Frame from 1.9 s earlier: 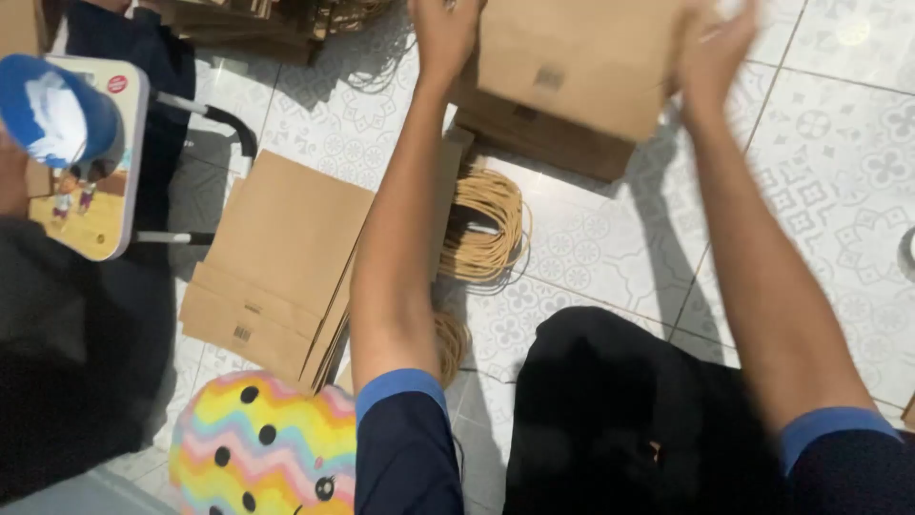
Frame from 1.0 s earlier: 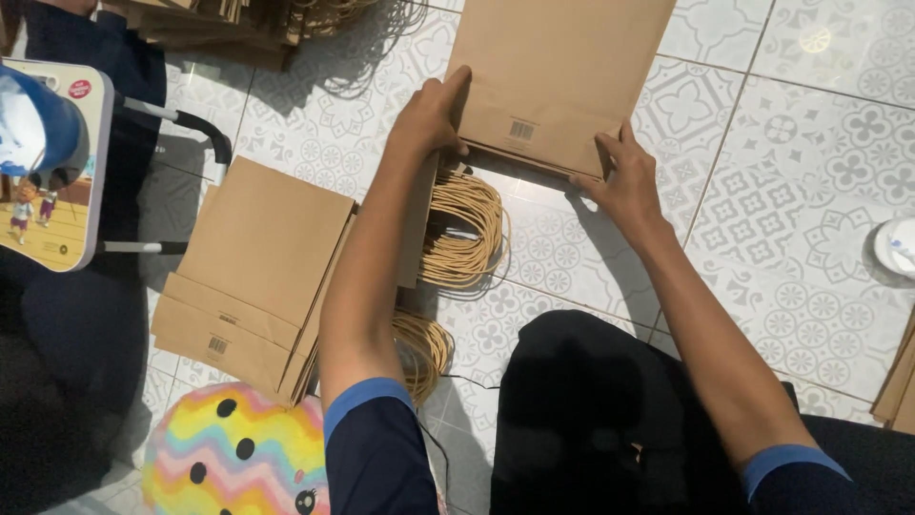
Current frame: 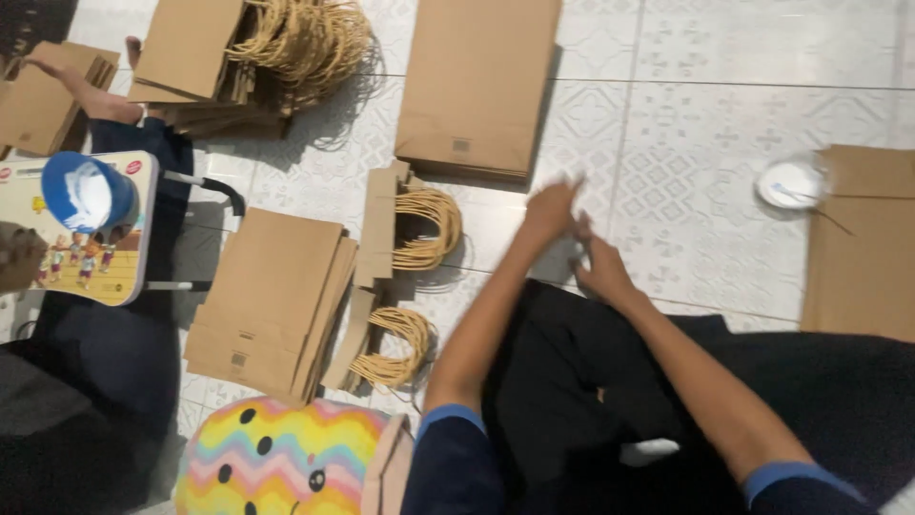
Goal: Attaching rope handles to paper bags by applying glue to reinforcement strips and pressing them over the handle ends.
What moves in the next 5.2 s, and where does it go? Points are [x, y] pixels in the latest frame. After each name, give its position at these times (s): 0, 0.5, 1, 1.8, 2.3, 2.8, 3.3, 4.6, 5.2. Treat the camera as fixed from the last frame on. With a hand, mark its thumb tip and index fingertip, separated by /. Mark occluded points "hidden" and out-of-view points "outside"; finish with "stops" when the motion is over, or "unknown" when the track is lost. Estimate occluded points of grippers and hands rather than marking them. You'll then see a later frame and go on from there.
flat brown paper bag: [865, 243] [865, 243] [902, 232] outside [635, 153] [621, 172] [619, 158] stops
rope handle with paper strip: hidden hidden hidden hidden hidden hidden hidden [381, 199] [624, 167]
rope handle with paper strip: hidden hidden hidden hidden hidden hidden hidden [397, 193] [620, 167]
left hand: [579, 215]/[582, 178] [731, 302]/[725, 289] [830, 279]/[815, 255] [865, 202]/[864, 181] [588, 200]/[563, 175] [562, 219]/[540, 188] [377, 244]/[341, 228] [373, 228]/[361, 213] [603, 209]/[578, 180]
right hand: [573, 261]/[578, 238] [904, 317]/[912, 296] outside outside [715, 240]/[731, 212] [678, 257]/[696, 248] [445, 218]/[443, 205] [419, 208]/[415, 198] [654, 198]/[650, 191]

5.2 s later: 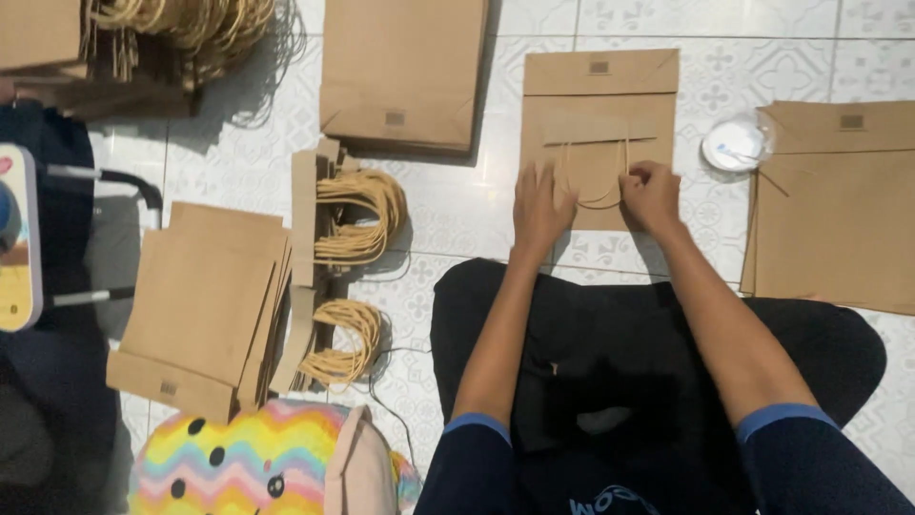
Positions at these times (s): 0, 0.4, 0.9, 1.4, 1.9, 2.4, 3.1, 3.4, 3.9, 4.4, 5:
rope handle with paper strip: [599, 147] [610, 153] [610, 193] [596, 173] [601, 165] [608, 159] [618, 158] [621, 154] [623, 154] [650, 154] [650, 151]
thin glue applicator stick: [755, 172] [755, 172] [755, 172] [755, 172] [758, 172] [761, 172] [770, 143] [767, 152] [778, 155] [722, 129] [722, 132]
left hand: [578, 196]/[551, 164] [579, 210]/[559, 176] [580, 160]/[581, 180] [568, 161]/[572, 175] [570, 161]/[577, 172] [576, 152]/[581, 170] [581, 149]/[585, 166] [588, 150]/[590, 164] [589, 154]/[605, 160] [615, 155]/[633, 168] [616, 154]/[637, 164]
right hand: [632, 179]/[629, 172] [642, 173]/[645, 172] [657, 238]/[658, 237] [645, 216]/[649, 216] [726, 171]/[709, 166] [773, 173]/[782, 172] [776, 139]/[782, 132] [786, 141]/[788, 137] [814, 139]/[816, 135] [769, 114]/[776, 103] [757, 122]/[766, 110]

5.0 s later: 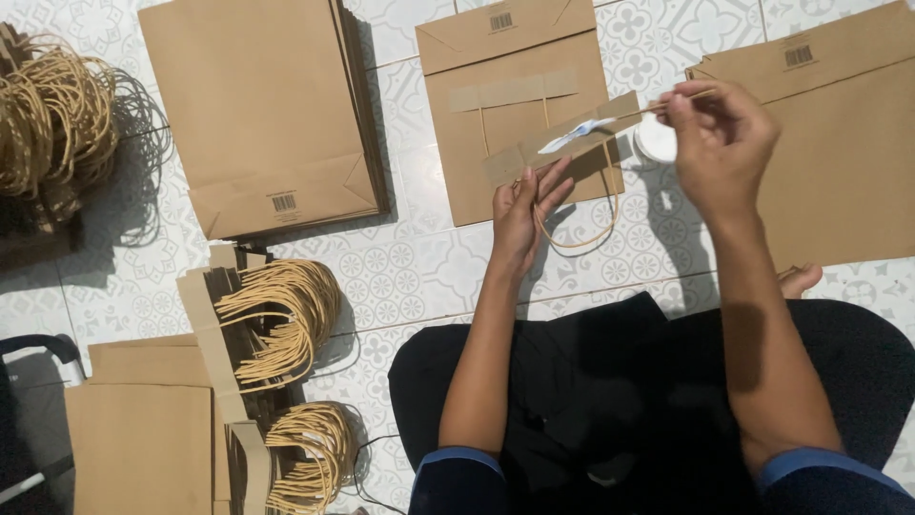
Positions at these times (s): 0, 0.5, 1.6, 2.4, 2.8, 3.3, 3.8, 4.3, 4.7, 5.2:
thin glue applicator stick: [640, 112] [641, 114] [583, 146] [580, 153] [582, 151] [612, 135] [658, 107] [617, 130] [600, 142] [619, 132]
right hand: [674, 102]/[680, 87] [661, 101]/[661, 96] [602, 136]/[605, 127] [613, 125]/[617, 123] [612, 129]/[617, 125] [644, 115]/[647, 113] [692, 91]/[700, 86] [647, 113]/[657, 107] [633, 122]/[638, 117] [649, 116]/[655, 107]

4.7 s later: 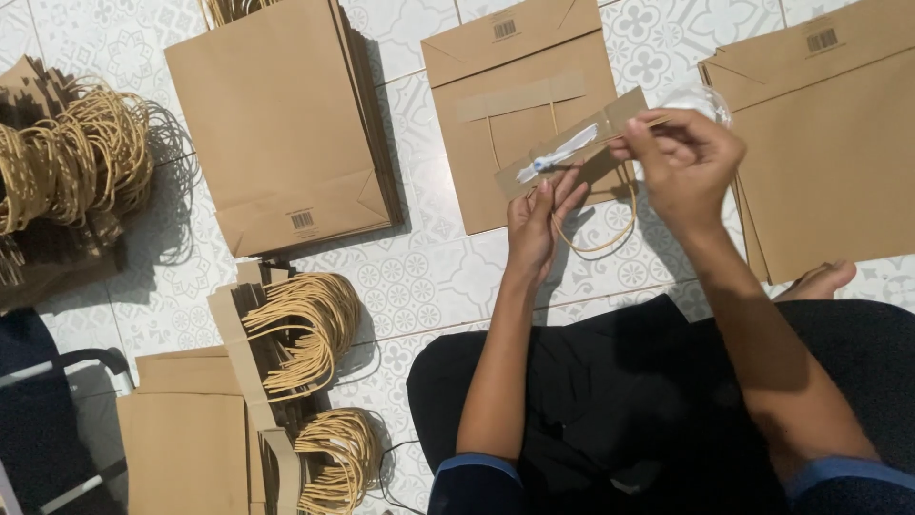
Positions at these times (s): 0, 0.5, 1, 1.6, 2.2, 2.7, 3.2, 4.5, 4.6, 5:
thin glue applicator stick: [600, 146] [620, 135] [625, 135] [610, 142] [649, 115] [659, 108] [688, 90] [669, 105] [655, 115] [670, 100]
right hand: [633, 123]/[637, 118] [650, 117]/[655, 107] [658, 112]/[665, 105] [635, 126]/[643, 117] [684, 97]/[692, 91] [699, 88]/[707, 87] [732, 72]/[741, 72] [681, 99]/[692, 88] [661, 110]/[668, 100] [711, 83]/[725, 73]

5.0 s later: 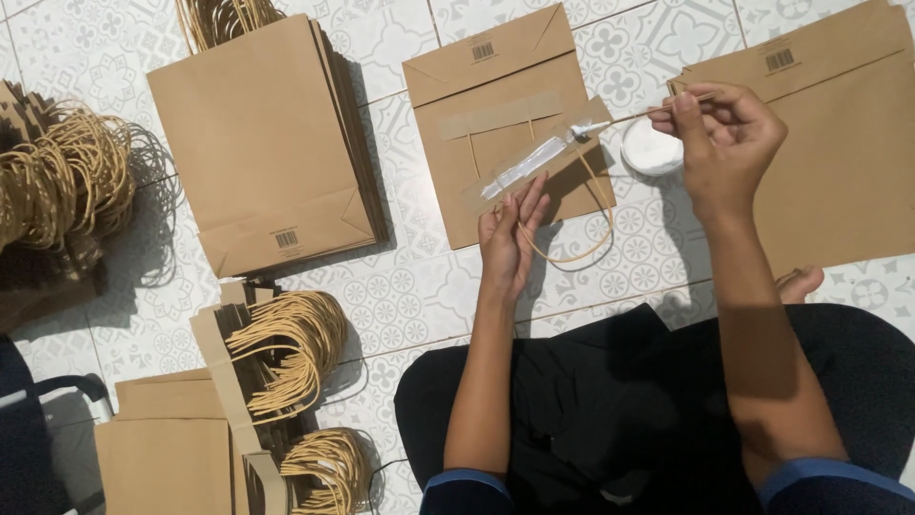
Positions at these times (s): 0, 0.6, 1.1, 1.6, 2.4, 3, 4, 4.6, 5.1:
thin glue applicator stick: [640, 116] [635, 120] [663, 103] [615, 137] [643, 118] [593, 150] [622, 134] [621, 136] [601, 150]
right hand: [678, 99]/[690, 90] [665, 107]/[675, 98] [706, 89]/[721, 86] [631, 130]/[641, 121] [667, 102]/[679, 97] [608, 138]/[614, 130] [640, 122]/[648, 114] [644, 122]/[653, 115] [623, 134]/[631, 126]

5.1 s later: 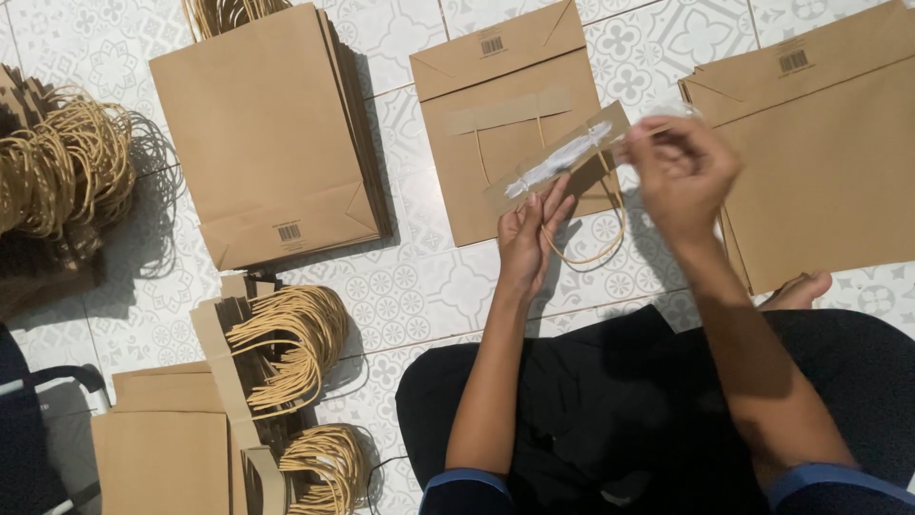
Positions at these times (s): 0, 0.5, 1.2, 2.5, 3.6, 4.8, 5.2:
rope handle with paper strip: [562, 169] [565, 170] [560, 171] [530, 169] [817, 47] [746, 65] [574, 200]
thin glue applicator stick: [612, 146] [579, 177] [596, 161] [687, 175] stops
left hand: [534, 196]/[556, 183] [540, 196]/[558, 184] [535, 195]/[555, 186] [497, 195]/[515, 183] [506, 236]/[473, 194] [461, 203]/[454, 177] [451, 190]/[450, 169]
right hand: [635, 131]/[643, 123] [594, 154]/[603, 148] [607, 144]/[615, 136] [743, 113]/[792, 60] [794, 71]/[780, 59] [728, 106]/[714, 95] [630, 259]/[607, 248]

